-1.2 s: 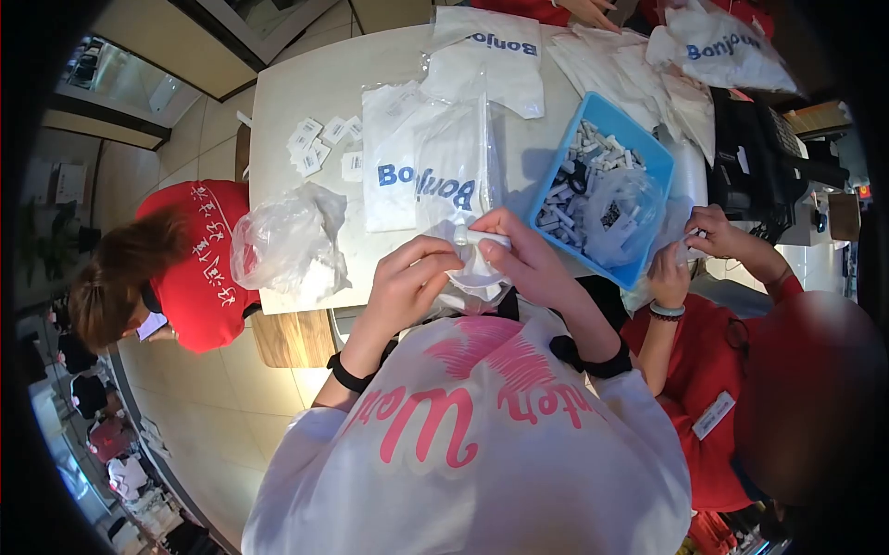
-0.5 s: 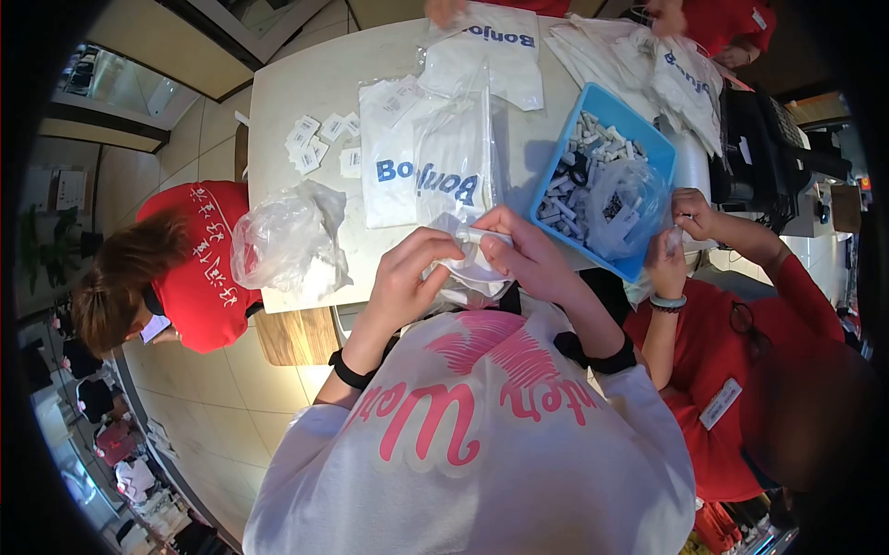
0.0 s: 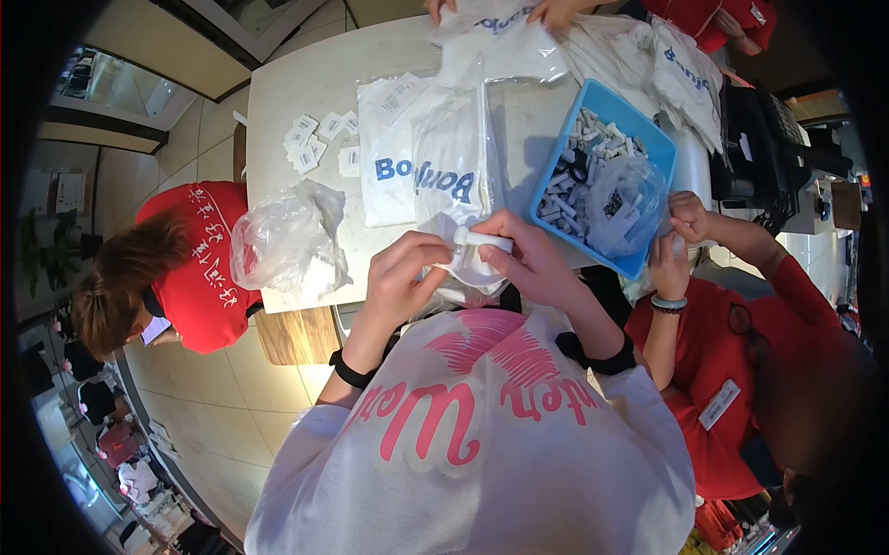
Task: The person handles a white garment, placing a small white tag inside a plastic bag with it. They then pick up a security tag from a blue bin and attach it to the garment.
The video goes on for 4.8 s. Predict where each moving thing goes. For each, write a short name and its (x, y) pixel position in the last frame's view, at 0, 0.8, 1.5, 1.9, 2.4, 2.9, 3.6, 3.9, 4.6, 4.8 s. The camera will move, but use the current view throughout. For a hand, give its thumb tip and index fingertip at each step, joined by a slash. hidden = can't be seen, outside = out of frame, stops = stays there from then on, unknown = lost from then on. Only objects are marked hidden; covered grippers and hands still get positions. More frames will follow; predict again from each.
white Bonjour garment in clear plastic bag: (456, 185) (453, 186) (352, 225) (329, 230) (337, 234) (355, 243) (340, 250) (339, 251) (342, 246) (345, 246)
white plastic security tag: (483, 240) (519, 195) (490, 99) (412, 123) (355, 146) (390, 132) (402, 237) (409, 235) hidden hidden
small white barcode tag: hidden hidden hidden hidden (344, 163) (362, 146) (385, 273) (394, 270) (396, 279) (402, 282)
left hand: (445, 263)/(447, 254) (445, 257)/(449, 247) (374, 310)/(373, 298) (361, 317)/(360, 306) (367, 314)/(367, 302) (401, 313)/(400, 303) (397, 312)/(394, 304) (388, 309)/(382, 301) (392, 301)/(383, 295) (397, 304)/(387, 296)
right hand: (485, 253)/(479, 236) (516, 203)/(520, 191) (474, 107)/(478, 108) (348, 165)/(344, 143) (345, 162)/(349, 151) (374, 143)/(372, 138) (387, 255)/(378, 262) (395, 254)/(388, 261) (422, 270)/(397, 272) (424, 272)/(403, 274)

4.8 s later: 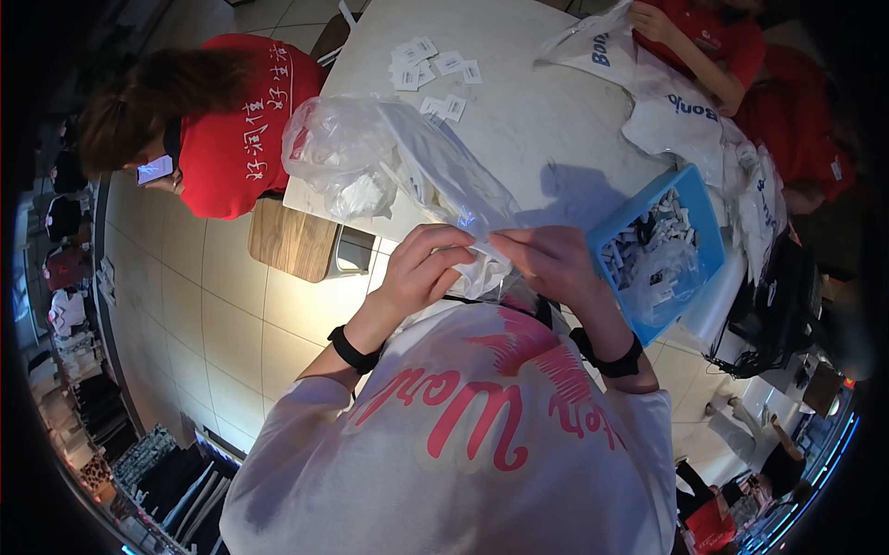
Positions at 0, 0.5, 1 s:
right hand: (513, 252)/(499, 243) (502, 278)/(493, 266) (546, 234)/(535, 232)

